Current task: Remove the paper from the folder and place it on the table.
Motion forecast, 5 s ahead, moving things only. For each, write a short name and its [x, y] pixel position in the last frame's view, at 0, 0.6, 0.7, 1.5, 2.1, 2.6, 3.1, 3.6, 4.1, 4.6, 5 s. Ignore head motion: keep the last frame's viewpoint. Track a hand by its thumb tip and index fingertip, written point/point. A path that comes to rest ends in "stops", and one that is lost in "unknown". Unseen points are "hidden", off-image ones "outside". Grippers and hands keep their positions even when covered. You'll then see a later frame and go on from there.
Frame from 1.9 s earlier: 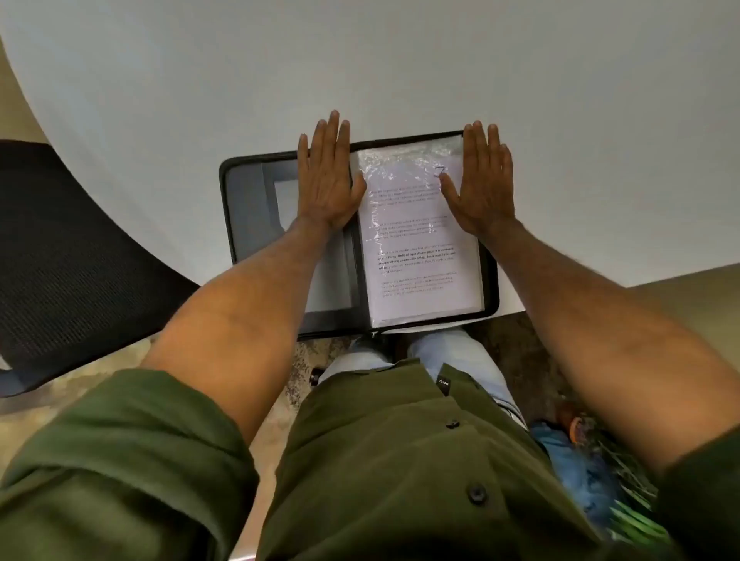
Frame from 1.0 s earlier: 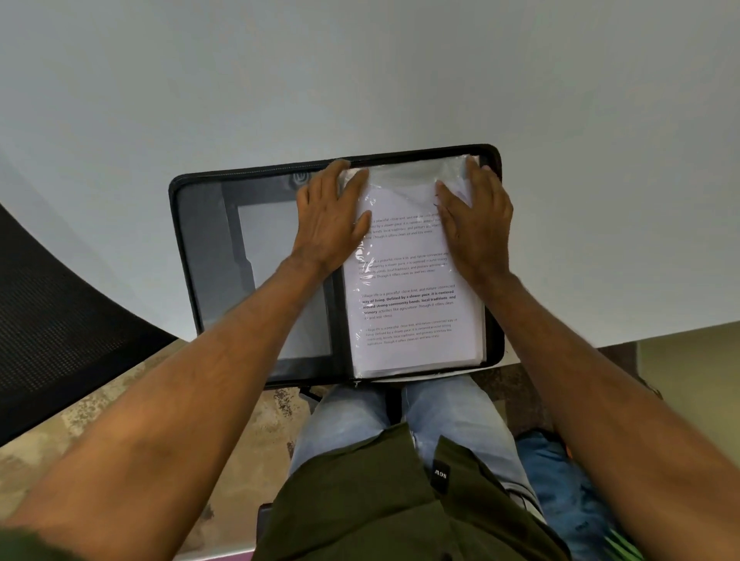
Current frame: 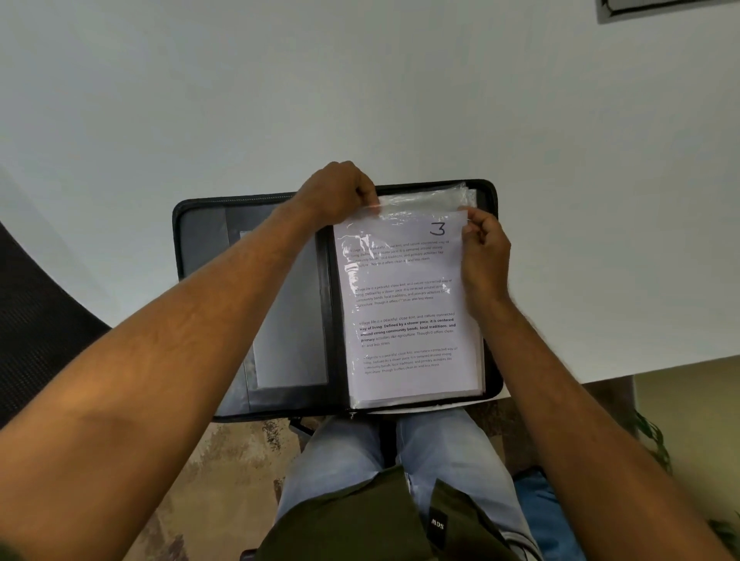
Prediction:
printed sheet marked 3: [409, 305] [409, 280] [406, 253] [396, 203] [387, 140] [368, 72] stops
clear plastic sleeve: [409, 296] [411, 299] [410, 302] [410, 301] [410, 302] [412, 295] [413, 297] [415, 291] [417, 287] [371, 308] [274, 317]
left hand: [368, 208]/[376, 209] [376, 188]/[379, 193] [371, 161]/[375, 166] [342, 160]/[330, 165] [314, 119]/[315, 129] [295, 50]/[302, 52] [323, 195]/[315, 171] [336, 242]/[320, 203] [342, 252]/[328, 214] [311, 275]/[324, 271] [215, 267]/[266, 278]
right hand: [469, 230]/[460, 210] [471, 224]/[466, 212] [466, 227]/[466, 214] [455, 242]/[457, 226] [453, 236]/[456, 221] [453, 234]/[455, 222] [453, 232]/[456, 219] [454, 221]/[457, 206] [454, 263]/[451, 263] [367, 307]/[351, 296] [263, 332]/[256, 315]

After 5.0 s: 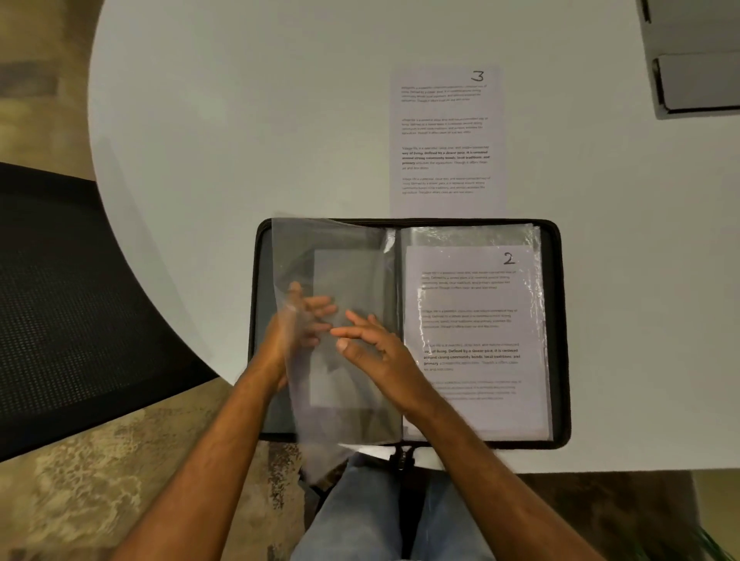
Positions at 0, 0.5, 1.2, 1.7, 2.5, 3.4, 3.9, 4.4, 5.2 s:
printed sheet marked 2: [475, 339] [475, 339] [475, 339] [475, 339] [478, 333] [472, 254] [465, 254] [466, 256] [449, 140]
left hand: [290, 285]/[329, 304] [285, 311]/[286, 319] [408, 287]/[399, 256] [438, 241]/[441, 228] [452, 238]/[464, 237] [454, 159]/[454, 163] [415, 185]/[403, 177] [411, 204]/[407, 212] [395, 105]/[397, 109]
right hand: [335, 348]/[327, 333] [390, 331]/[389, 300] [500, 281]/[523, 251] [512, 276]/[510, 255] [528, 276]/[527, 259] [519, 284]/[522, 266] [521, 286]/[521, 273] [525, 288]/[528, 274] [519, 284]/[521, 275]

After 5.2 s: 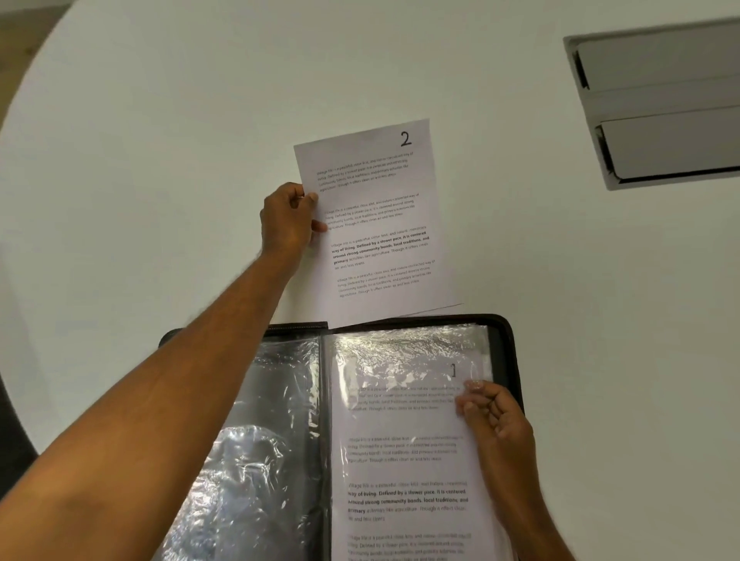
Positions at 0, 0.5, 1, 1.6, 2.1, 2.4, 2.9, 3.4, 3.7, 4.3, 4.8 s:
clear plastic sleeve: [414, 451] [420, 455] [415, 468] [250, 493] [254, 471] [248, 465] stops
left hand: [309, 196]/[314, 200] [321, 268]/[325, 254] [323, 414]/[327, 398] [202, 398]/[245, 401] [177, 409]/[188, 404] [195, 405]/[181, 377] [286, 395]/[278, 353] [369, 353]/[377, 331] [359, 344]/[378, 353] [393, 357]/[400, 352] [408, 361]/[412, 351]
right hand: [464, 404]/[465, 391] [465, 403]/[464, 388] [414, 440]/[398, 444] [226, 466]/[215, 437] [337, 423]/[347, 380] [422, 389]/[455, 344] [438, 387]/[450, 356] [442, 394]/[439, 370] [476, 397]/[482, 362] [480, 408]/[481, 367] [479, 404]/[483, 367]

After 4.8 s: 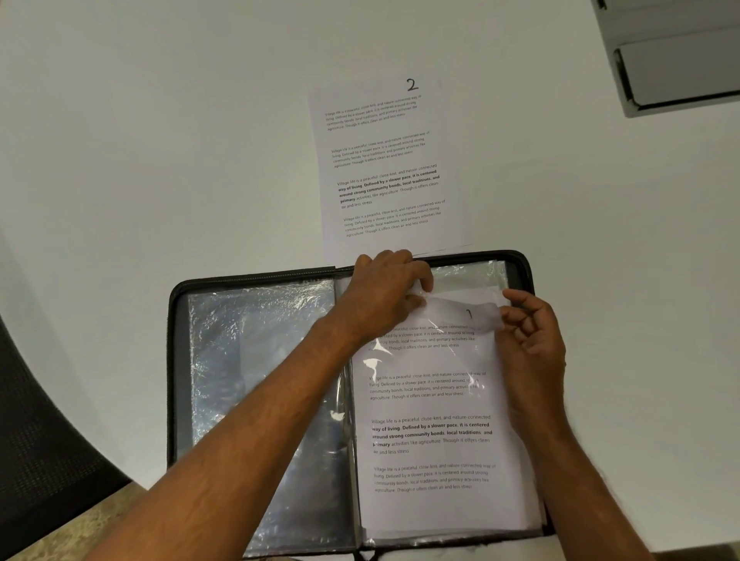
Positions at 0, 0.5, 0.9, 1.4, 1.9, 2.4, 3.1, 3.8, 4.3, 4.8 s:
printed sheet marked 1: [432, 411] [430, 361] [419, 295] [419, 297] [417, 264] [417, 197] [395, 166] stops
clear plastic sleeve: [437, 403] [437, 400] [434, 402] [432, 402] [430, 398] [433, 392] [434, 388] [440, 399] [335, 427] [261, 419]
left hand: [426, 298]/[430, 288] [416, 253]/[420, 256] [407, 181]/[407, 182] [354, 246]/[339, 220] [337, 224]/[340, 234] [319, 144]/[326, 144] [382, 202]/[370, 160] [349, 330]/[339, 297] [288, 354]/[300, 334] [169, 349]/[221, 344]
right hand: [500, 334]/[505, 296] [492, 335]/[504, 304] [490, 336]/[494, 312] [490, 335]/[492, 315] [491, 335]/[491, 313] [482, 335]/[488, 312] [482, 334]/[487, 311] [466, 341]/[451, 345] [308, 379]/[295, 354] [235, 422]/[238, 372]

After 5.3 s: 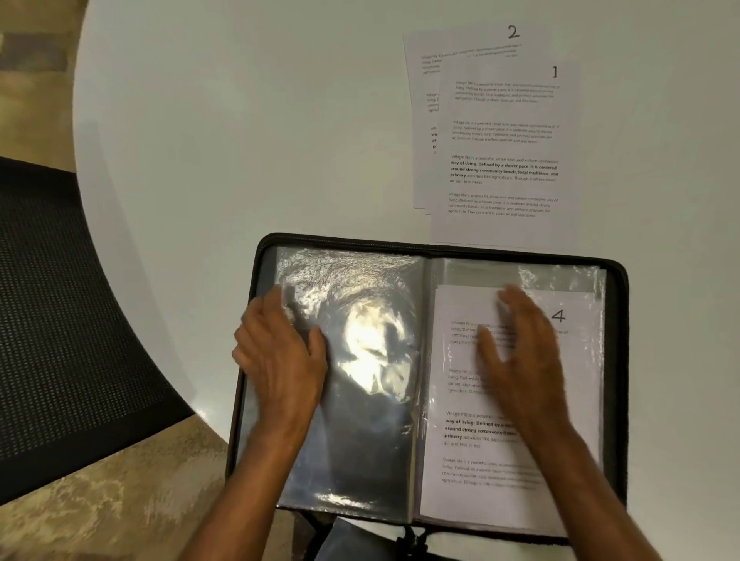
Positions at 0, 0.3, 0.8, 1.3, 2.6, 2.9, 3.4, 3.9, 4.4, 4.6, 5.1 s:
printed sheet marked 4: [513, 405] [513, 405] [513, 405] [512, 407] [514, 311] [507, 296] [509, 296] [505, 221] [498, 147] [501, 152] [504, 143]
clear plastic sleeve: [516, 393] [516, 393] [516, 393] [519, 399] [504, 396] [498, 393] [497, 397] [496, 392] [500, 383] [505, 387] [502, 396]
left hand: [314, 332]/[278, 295] [419, 341]/[409, 299] [487, 287]/[493, 266] [467, 267]/[496, 281] [527, 186]/[525, 193] [520, 171]/[514, 169] [466, 230]/[462, 222] [453, 166]/[455, 162] [446, 106]/[448, 105] [445, 115]/[440, 87] [450, 319]/[449, 307]
right hand: [483, 331]/[502, 292] [547, 320]/[591, 286] [565, 323]/[562, 299] [597, 340]/[610, 295] [581, 353]/[593, 327] [583, 355]/[585, 331] [593, 364]/[594, 342] [589, 364]/[590, 345] [585, 361]/[587, 345] [588, 359]/[590, 344] [553, 358]/[538, 352]

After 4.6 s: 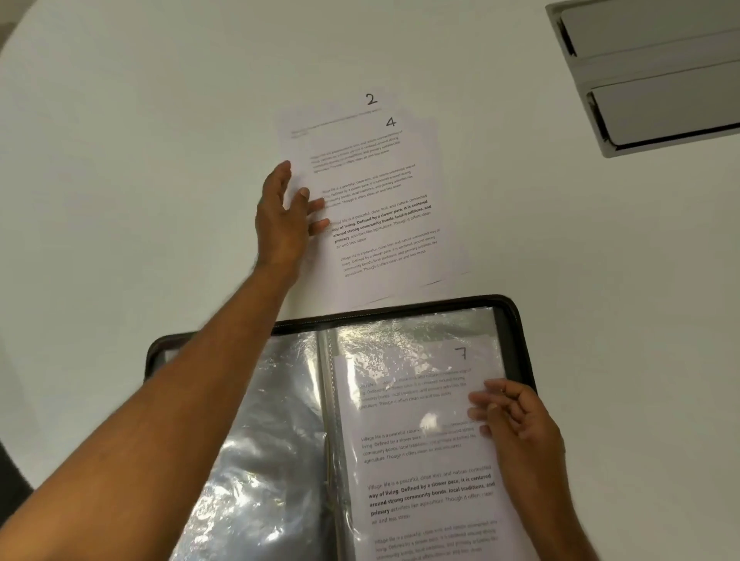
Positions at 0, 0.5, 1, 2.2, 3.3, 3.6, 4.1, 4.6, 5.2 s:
printed sheet marked 7: [428, 463] [428, 463] [428, 463] [428, 463] [428, 471] [427, 471] [412, 377] [404, 329] [401, 293]
clear plastic sleeve: [428, 446] [412, 466] [311, 498] [250, 474] stops
left hand: [300, 194]/[290, 169] [337, 397]/[339, 382] [227, 420]/[270, 416] [303, 421]/[274, 368] [406, 345]/[416, 339] [415, 351]/[416, 344] [398, 256]/[398, 261] [376, 225]/[355, 226] [331, 268]/[328, 278]
right hand: [488, 406]/[485, 391] [429, 426]/[415, 423] [286, 450]/[270, 433] [443, 377]/[469, 335] [498, 396]/[496, 355] [498, 395]/[496, 356] [480, 407]/[492, 373] [483, 406]/[483, 384] [480, 410]/[481, 391]

